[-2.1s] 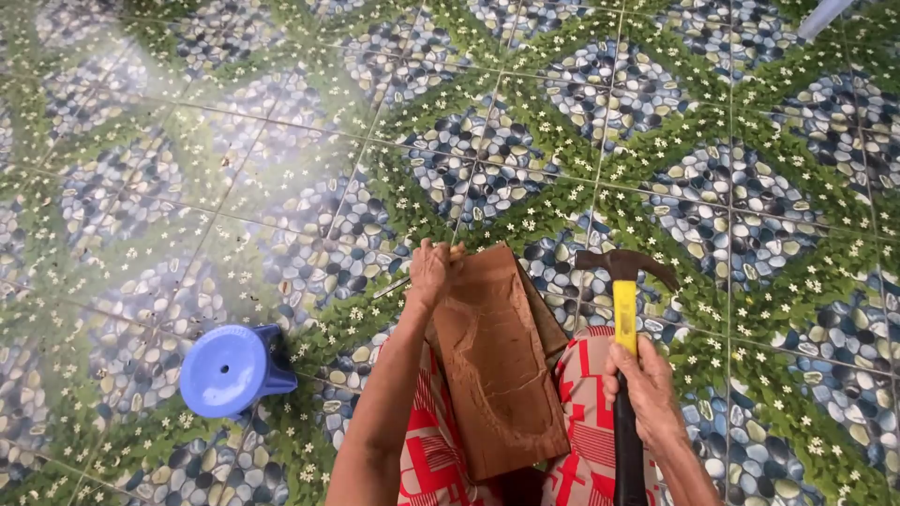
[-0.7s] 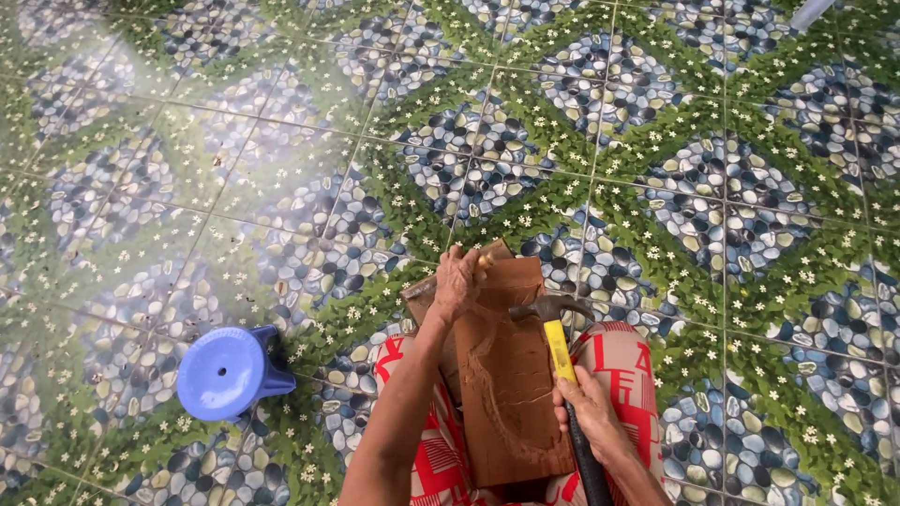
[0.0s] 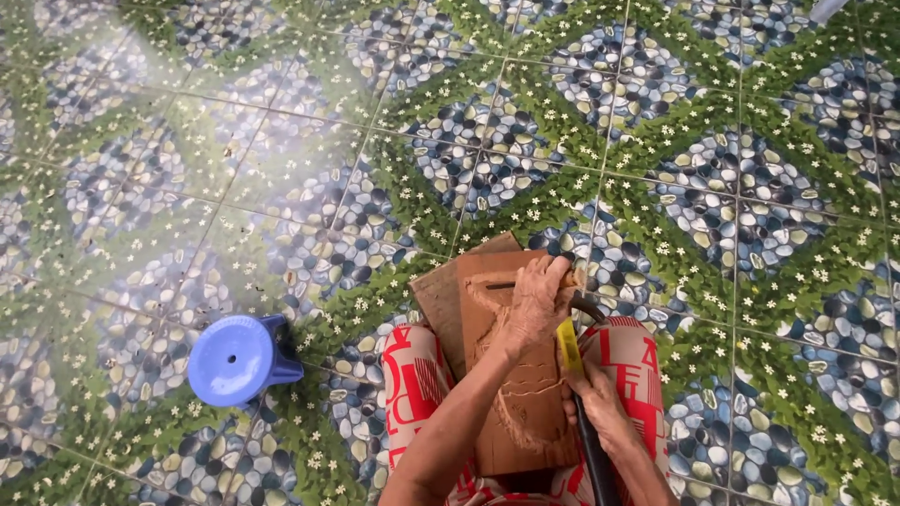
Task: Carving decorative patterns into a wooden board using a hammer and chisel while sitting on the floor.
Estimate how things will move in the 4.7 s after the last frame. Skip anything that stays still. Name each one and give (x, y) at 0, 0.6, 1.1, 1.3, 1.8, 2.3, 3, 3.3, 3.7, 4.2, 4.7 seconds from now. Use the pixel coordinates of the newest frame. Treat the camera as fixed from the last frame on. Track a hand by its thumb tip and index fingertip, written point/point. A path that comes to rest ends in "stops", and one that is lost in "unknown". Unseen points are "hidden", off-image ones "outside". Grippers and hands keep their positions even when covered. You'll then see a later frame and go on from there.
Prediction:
claw hammer with yellow and black handle: (574, 374) (573, 372) (574, 372) (574, 371) (628, 336) (627, 320) (643, 324) (646, 328) (644, 329) (649, 343) (649, 349)
chisel with wooden handle: (534, 282) (517, 279) (517, 280) (513, 278) (504, 273) (508, 277) (517, 274) (517, 273) (519, 274) (517, 268) (508, 268)
left hand: (556, 290)/(562, 282) (547, 263)/(538, 275) (545, 277)/(533, 279) (549, 259)/(534, 275) (528, 252)/(518, 269) (536, 255)/(524, 270) (546, 253)/(539, 265) (550, 250)/(540, 261) (562, 251)/(544, 263) (552, 246)/(543, 252) (540, 258)/(529, 258)
right hand: (565, 370)/(564, 375) (567, 374)/(568, 378) (567, 376)/(571, 362) (566, 374)/(564, 377) (623, 344)/(622, 339) (622, 331)/(619, 318) (636, 333)/(634, 319) (641, 334)/(636, 325) (636, 333)/(634, 321) (644, 353)/(635, 339) (642, 357)/(634, 341)

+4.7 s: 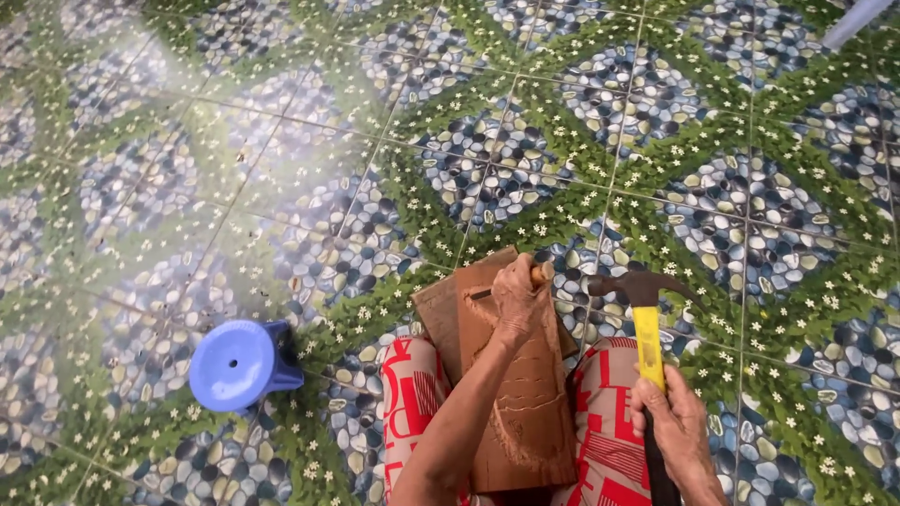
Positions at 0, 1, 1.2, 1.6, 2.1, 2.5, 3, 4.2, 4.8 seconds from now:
claw hammer with yellow and black handle: (651, 374) (613, 347) (607, 350) (613, 347) (619, 350) (642, 351) (659, 346) (651, 369) (628, 436)
chisel with wooden handle: (510, 285) (501, 287) (502, 285) (505, 287) (512, 287) (516, 288) (515, 287) (517, 300) (513, 316)
left hand: (544, 276)/(532, 276) (529, 260)/(523, 279) (529, 260)/(525, 273) (528, 273)/(526, 278) (544, 270)/(535, 276) (555, 274)/(541, 277) (550, 266)/(536, 276) (553, 285)/(541, 293) (551, 322)/(543, 322)
right hand: (643, 382)/(635, 365) (607, 359)/(605, 347) (603, 357)/(600, 346) (606, 355)/(602, 342) (612, 353)/(613, 344) (635, 359)/(631, 353) (649, 349)/(643, 345) (643, 377)/(636, 358) (618, 444)/(624, 423)

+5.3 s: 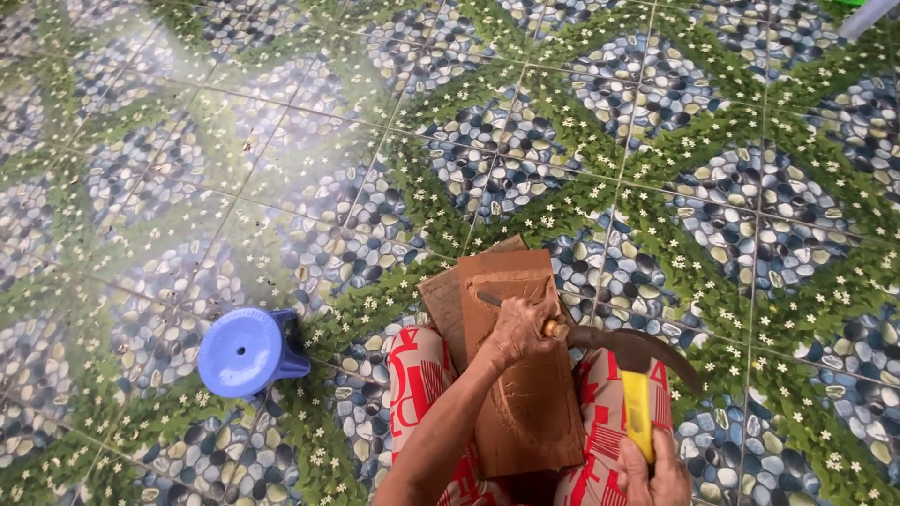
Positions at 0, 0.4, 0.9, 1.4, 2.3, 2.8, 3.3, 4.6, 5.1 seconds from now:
claw hammer with yellow and black handle: (640, 440) (635, 443) (630, 436) (639, 437) (639, 441) (595, 380) (571, 342) (563, 345) (556, 349)
chisel with wooden handle: (522, 313) (519, 318) (513, 315) (518, 317) (517, 433) (540, 443) (514, 415) (515, 326) (512, 327)
left hand: (559, 329)/(552, 319) (553, 338)/(547, 322) (547, 341)/(544, 328) (560, 328)/(548, 327) (564, 447)/(568, 412) (592, 471)/(600, 424) (569, 427)/(548, 420) (555, 346)/(544, 337) (550, 350)/(540, 334)
right hand: (628, 438)/(627, 434) (621, 443)/(620, 437) (620, 438)/(619, 437) (629, 440)/(624, 455) (627, 443)/(622, 449) (587, 374)/(577, 376) (558, 327)/(553, 336) (561, 336)/(553, 333) (552, 338)/(543, 342)

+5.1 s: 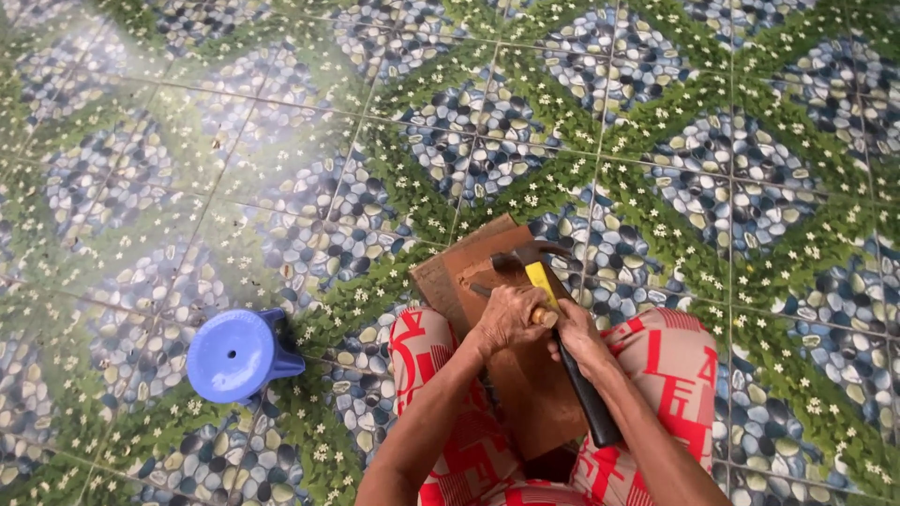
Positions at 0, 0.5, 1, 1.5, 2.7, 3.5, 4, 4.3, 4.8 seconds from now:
claw hammer with yellow and black handle: (555, 323) (623, 384) (632, 398) (618, 398) (624, 418) (614, 424) (606, 418) (606, 413) (640, 425)
chisel with wooden handle: (512, 305) (513, 296) (512, 296) (509, 296) (511, 303) (505, 303) (499, 302) (498, 302) (457, 247)
left hand: (550, 324)/(540, 310) (551, 293)/(534, 307) (548, 309)/(532, 305) (542, 309)/(536, 306) (548, 318)/(537, 309) (538, 314)/(527, 308) (529, 318)/(521, 311) (526, 317)/(525, 310) (478, 241)/(476, 230)
right hand: (551, 312)/(542, 317) (615, 385)/(616, 376) (622, 401)/(620, 390) (607, 403)/(616, 394) (616, 422)/(605, 411) (598, 422)/(604, 416) (596, 422)/(615, 390) (599, 419)/(603, 411) (627, 431)/(617, 425)

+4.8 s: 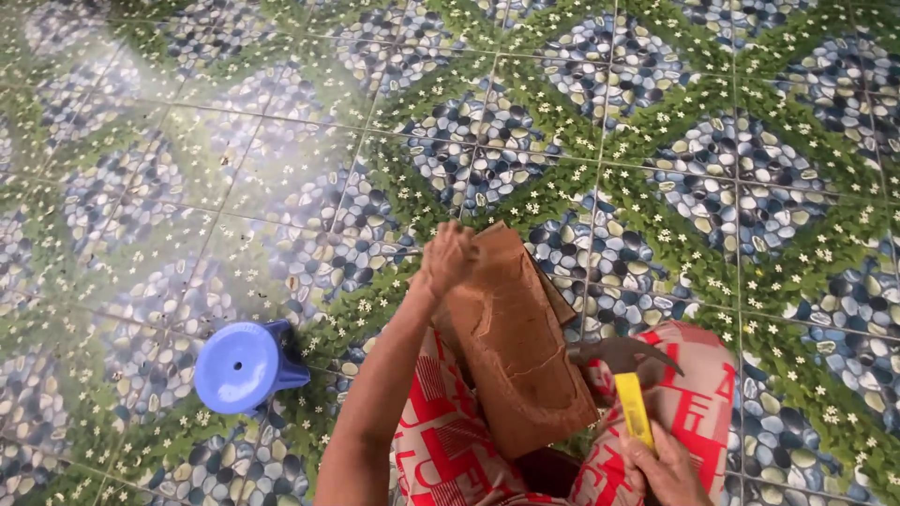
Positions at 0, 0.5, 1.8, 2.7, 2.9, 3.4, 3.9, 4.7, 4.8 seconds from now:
claw hammer with yellow and black handle: (640, 432) (602, 421) (651, 371) (660, 399) (658, 397) (628, 407) (633, 404) (606, 402) (611, 404)
chisel with wooden handle: (450, 259) (434, 258) (407, 302) (499, 344) (498, 341) (494, 330) stops
left hand: (470, 251)/(468, 241) (452, 257)/(453, 257) (440, 299)/(418, 300) (536, 341)/(531, 342) (535, 334)/(526, 339) (522, 314)/(518, 326) (516, 324)/(519, 325) stops
right hand: (626, 439)/(617, 433) (588, 435)/(584, 420) (635, 379)/(636, 374) (647, 391)/(638, 400) (645, 392)/(635, 398) (616, 402)/(610, 418) (615, 399)/(613, 412) (591, 401)/(588, 409) (600, 402)/(595, 414)

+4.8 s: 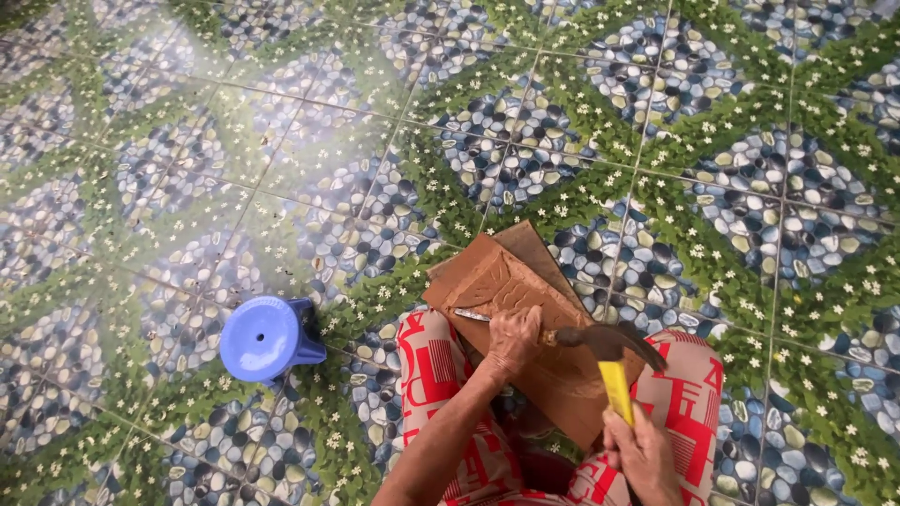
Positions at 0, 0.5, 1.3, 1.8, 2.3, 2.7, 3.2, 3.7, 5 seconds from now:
claw hammer with yellow and black handle: (622, 416) (632, 424) (613, 397) (633, 395) (635, 402) (633, 409) (635, 404) (606, 413) (610, 412)
right hand: (610, 413)/(603, 424) (618, 421)/(616, 436) (600, 392)/(596, 400) (622, 388)/(617, 406) (621, 394)/(622, 414) (618, 405)/(615, 418) (622, 399)/(614, 406) (595, 412)/(591, 421) (601, 415)/(592, 423)

